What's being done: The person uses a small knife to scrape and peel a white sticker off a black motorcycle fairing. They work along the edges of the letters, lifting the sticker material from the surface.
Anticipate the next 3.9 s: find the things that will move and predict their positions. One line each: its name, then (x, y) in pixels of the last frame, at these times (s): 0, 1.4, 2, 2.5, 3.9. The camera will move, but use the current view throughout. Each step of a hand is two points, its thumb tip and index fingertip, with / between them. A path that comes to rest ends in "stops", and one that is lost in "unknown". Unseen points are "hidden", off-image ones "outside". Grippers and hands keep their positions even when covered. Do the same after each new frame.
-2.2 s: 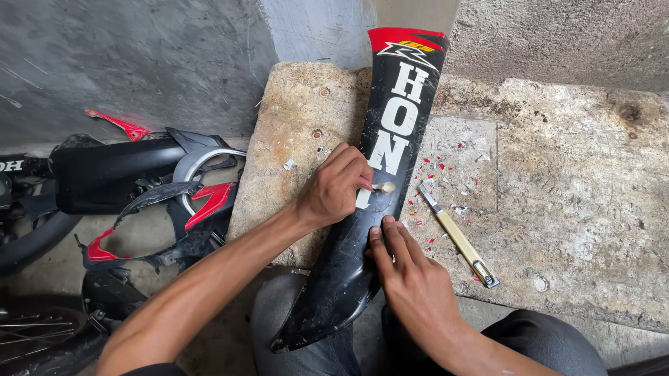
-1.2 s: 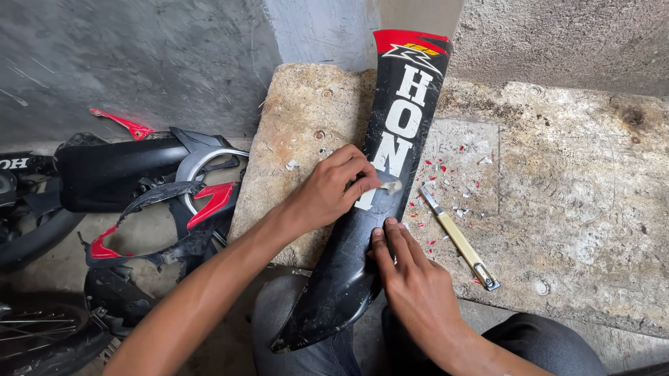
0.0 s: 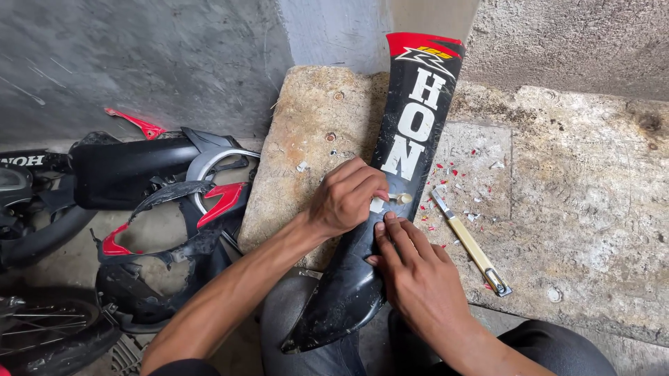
curled white sticker strip: (392, 198) (384, 221) (374, 231) (368, 227) (357, 224)
left hand: (382, 183)/(379, 195) (368, 200)/(371, 210) (374, 207)/(365, 213) (361, 201)/(358, 211) (371, 209)/(368, 213)

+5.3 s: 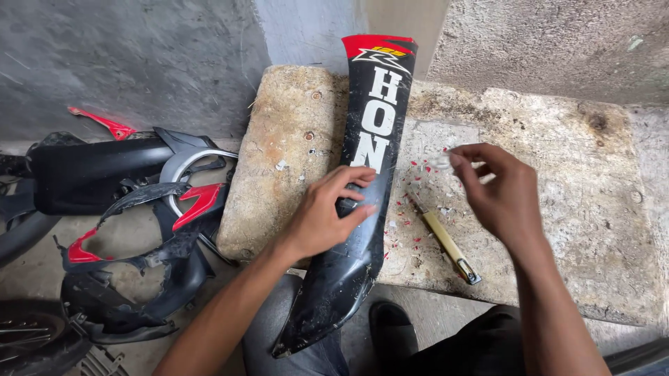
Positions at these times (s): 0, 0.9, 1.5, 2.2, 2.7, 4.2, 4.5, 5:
cream-handled utility knife: (443, 237) (444, 219) (392, 214) (395, 217) (396, 217) (398, 216) (395, 217) (393, 218)
curled white sticker strip: (445, 160) (459, 168) stops
left hand: (374, 206)/(374, 170) (353, 220)/(350, 180) (370, 222)/(346, 161) (366, 211)/(332, 156) (373, 211)/(343, 160) (377, 215)/(341, 159) (374, 217)/(343, 159) (375, 211)/(343, 159)
right hand: (454, 162)/(455, 156) (435, 203)/(446, 193) (386, 226)/(382, 216) (384, 226)/(381, 219) (387, 225)/(386, 225) (390, 215)/(387, 208) (387, 225)/(380, 218) (381, 222)/(374, 213)

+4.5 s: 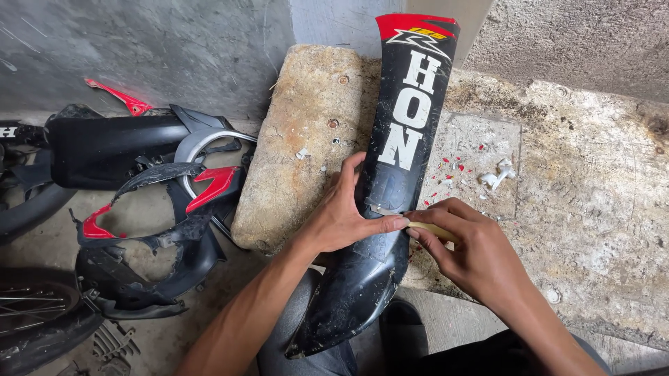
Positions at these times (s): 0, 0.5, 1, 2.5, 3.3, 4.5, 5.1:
black Honda motorcycle fairing: (388, 188) (386, 188) (389, 187) (389, 195) (383, 229) (379, 229) (384, 231)
cream-handled utility knife: (434, 230) (432, 231) (439, 218) (448, 222) (439, 250) (444, 232) (444, 233)
left hand: (407, 225)/(373, 157) (407, 219)/(374, 157) (401, 233)/(367, 153) (375, 171)/(345, 143) (411, 242)/(369, 194) (390, 226)/(360, 170) (400, 239)/(385, 176)
right hand: (419, 234)/(411, 225) (412, 231)/(405, 220) (431, 219)/(435, 204) (403, 223)/(425, 207) (399, 271)/(417, 246) (403, 231)/(422, 208) (405, 234)/(419, 209)

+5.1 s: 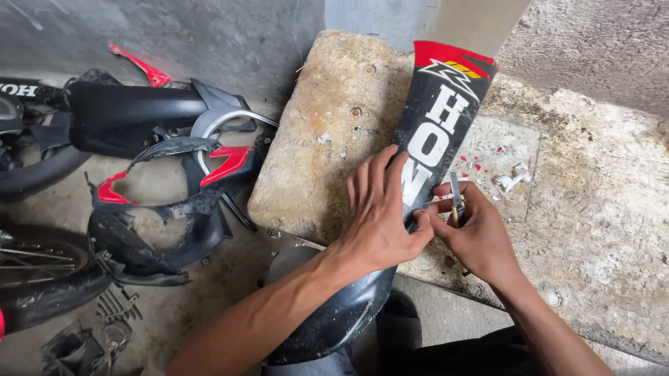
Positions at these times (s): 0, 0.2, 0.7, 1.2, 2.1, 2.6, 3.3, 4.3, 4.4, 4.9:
left hand: (416, 219)/(406, 156) (423, 225)/(399, 150) (435, 220)/(382, 147) (427, 212)/(382, 149) (425, 206)/(381, 146) stops
right hand: (419, 217)/(434, 194) (424, 217)/(435, 195) (445, 219)/(443, 200) (443, 218)/(440, 216) (442, 215)/(436, 215) (441, 217)/(436, 217) (434, 221)/(434, 222) stops

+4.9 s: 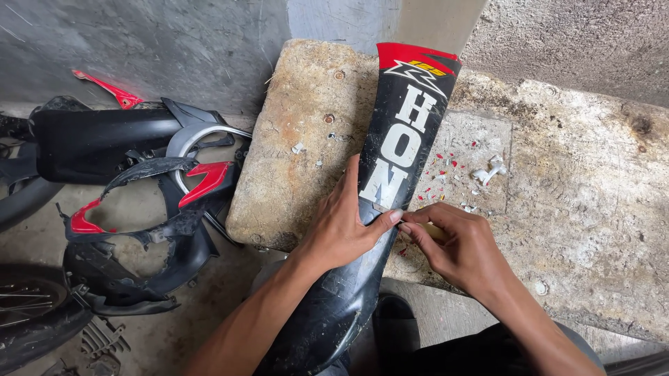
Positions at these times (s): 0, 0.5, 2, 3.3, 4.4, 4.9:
cream-handled utility knife: (433, 230) (432, 233) (437, 232) (436, 228) (467, 224) (468, 229)
left hand: (397, 212)/(354, 158) (402, 212)/(355, 156) (399, 215)/(354, 158) (402, 215)/(357, 157) (389, 209)/(386, 207) (384, 190)/(385, 190)
right hand: (411, 228)/(408, 229) (407, 230)/(406, 231) (410, 226)/(407, 225) (411, 223)/(410, 225) (440, 215)/(439, 201) (394, 228)/(412, 210)

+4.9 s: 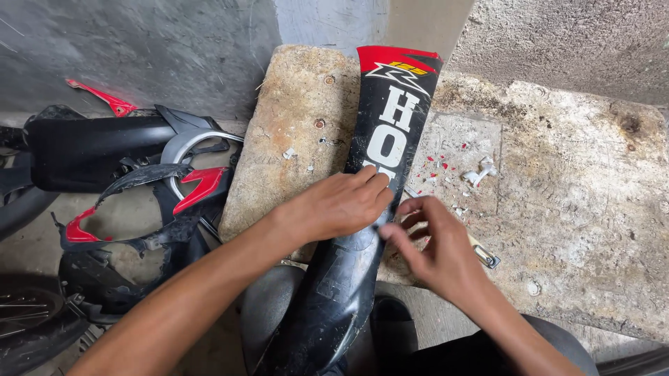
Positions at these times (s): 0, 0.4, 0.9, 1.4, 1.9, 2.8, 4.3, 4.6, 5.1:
cream-handled utility knife: (456, 228) (456, 228) (456, 228) (456, 228) (456, 228) (456, 228) (456, 228) (444, 210) (416, 208)
left hand: (371, 191)/(373, 191) (368, 196)/(368, 193) (375, 200)/(371, 196) (367, 235)/(356, 160) (368, 239)/(356, 162) (370, 240)/(357, 158) (397, 225)/(352, 161) (395, 218)/(349, 158) (404, 226)/(339, 160)
right hand: (382, 228)/(400, 210) (366, 250)/(382, 247) (365, 253)/(378, 247) (380, 222)/(381, 200) (384, 204)/(384, 198) (375, 199)/(375, 198) (430, 210)/(439, 193) (439, 215)/(445, 208) (420, 219)/(400, 194)

